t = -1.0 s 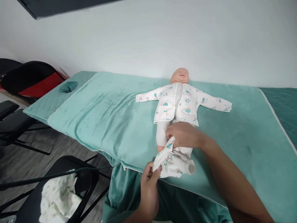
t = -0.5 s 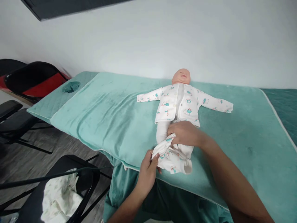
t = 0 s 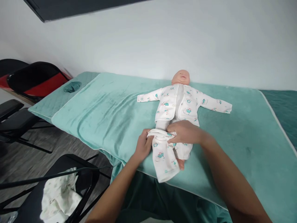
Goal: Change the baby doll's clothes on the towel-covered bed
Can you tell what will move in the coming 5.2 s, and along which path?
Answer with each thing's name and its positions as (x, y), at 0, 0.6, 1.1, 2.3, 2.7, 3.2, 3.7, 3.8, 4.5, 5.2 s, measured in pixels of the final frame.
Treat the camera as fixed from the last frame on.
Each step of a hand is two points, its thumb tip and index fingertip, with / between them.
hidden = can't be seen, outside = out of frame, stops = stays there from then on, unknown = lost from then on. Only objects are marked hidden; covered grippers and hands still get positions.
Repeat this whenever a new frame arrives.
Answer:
white printed baby pants: (169, 151) (171, 136) stops
left hand: (152, 135)/(153, 135) (158, 117)/(158, 115) (162, 117)/(160, 112) (138, 107)/(138, 110) (139, 112)/(138, 106) (153, 96)/(153, 95) (153, 88)/(151, 91) (152, 88)/(150, 90) (158, 119)/(158, 121) (157, 121)/(158, 123)
right hand: (169, 141)/(174, 138) (168, 128)/(174, 129) (180, 116)/(185, 113) (224, 128)/(224, 121) (220, 129)/(222, 121) (212, 114)/(211, 109) (202, 94)/(206, 96) (206, 94)/(207, 94) (193, 121)/(191, 117) (192, 129)/(187, 128)

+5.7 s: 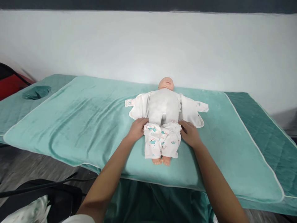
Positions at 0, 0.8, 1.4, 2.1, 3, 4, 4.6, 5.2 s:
white printed baby pants: (162, 138) (162, 136) (161, 128) (162, 126) (162, 128) (162, 126) (163, 127) (161, 129)
left hand: (148, 125)/(149, 125) (149, 122)/(146, 123) (147, 108)/(146, 108) (151, 100)/(149, 101) (153, 104)/(152, 107) (152, 106)/(153, 106) (152, 105)/(152, 105) (149, 106)/(148, 106)
right hand: (181, 128)/(177, 127) (178, 121)/(176, 120) (176, 109)/(178, 113) (177, 106)/(177, 109) (176, 127)/(173, 125) (178, 115)/(179, 114) (179, 110)/(182, 112) (176, 114)/(178, 114)

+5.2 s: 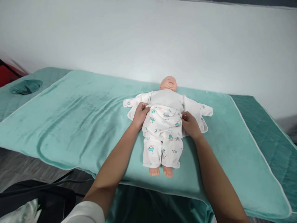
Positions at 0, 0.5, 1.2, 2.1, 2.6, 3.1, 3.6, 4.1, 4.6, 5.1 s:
left hand: (150, 108)/(148, 108) (154, 108)/(155, 107) (149, 108)/(155, 108) (155, 119)/(156, 111) (155, 121)/(156, 112) (157, 119)/(159, 114) (157, 118)/(158, 114) (154, 121)/(156, 113) (157, 116)/(157, 112) (156, 112)/(156, 111)

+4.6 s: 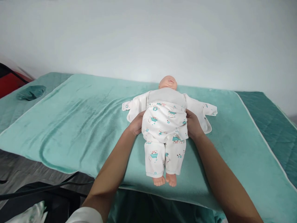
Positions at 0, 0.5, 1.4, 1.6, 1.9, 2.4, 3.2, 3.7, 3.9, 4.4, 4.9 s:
white printed baby pants: (165, 135) (165, 136) (165, 138) (164, 138) (164, 134) (163, 131) (165, 131) (165, 130) (165, 130) stops
left hand: (156, 118)/(156, 114) (156, 114)/(156, 113) (164, 112)/(162, 108) (167, 113)/(163, 112) (161, 98)/(160, 98) (154, 94)/(152, 97) (160, 97)/(155, 99) (156, 93)/(154, 94) (161, 93)/(161, 94) (173, 93)/(171, 93) (167, 89)/(169, 90)
right hand: (176, 117)/(177, 112) (178, 116)/(177, 111) (177, 117)/(179, 112) (175, 118)/(178, 112) (178, 110)/(179, 113) (182, 100)/(184, 107) (176, 95)/(180, 102) (178, 102)/(181, 105) (178, 99)/(181, 103) (180, 99)/(181, 102) (180, 96)/(179, 98)

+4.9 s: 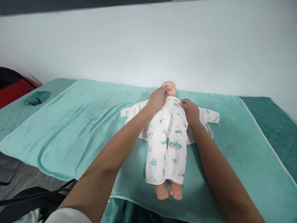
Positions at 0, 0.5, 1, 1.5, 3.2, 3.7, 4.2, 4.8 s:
left hand: (166, 95)/(168, 95) (151, 109)/(153, 109) (150, 121)/(154, 116) (156, 120)/(157, 114) (154, 114)/(154, 114) unknown
right hand: (180, 102)/(179, 104) (180, 102)/(179, 103) (183, 111)/(184, 115) (177, 118)/(175, 116) (174, 116)/(172, 115) (174, 117)/(175, 115) (176, 115)/(176, 111) (177, 116)/(178, 110)

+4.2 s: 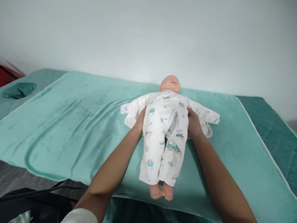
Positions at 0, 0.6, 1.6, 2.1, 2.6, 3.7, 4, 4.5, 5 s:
left hand: (153, 109)/(156, 108) (149, 104)/(151, 103) (160, 94)/(155, 97) (158, 94)/(157, 95) (162, 101)/(157, 101) (158, 96)/(159, 96) (159, 94)/(158, 96) (155, 94)/(152, 96) (151, 100)/(155, 98)
right hand: (178, 113)/(178, 109) (179, 114)/(180, 107) (175, 96)/(177, 99) (176, 95)/(176, 100) (179, 95)/(177, 97) (177, 97)/(178, 99) (177, 99)/(180, 102) (177, 97)/(179, 99) (181, 103)/(178, 99)

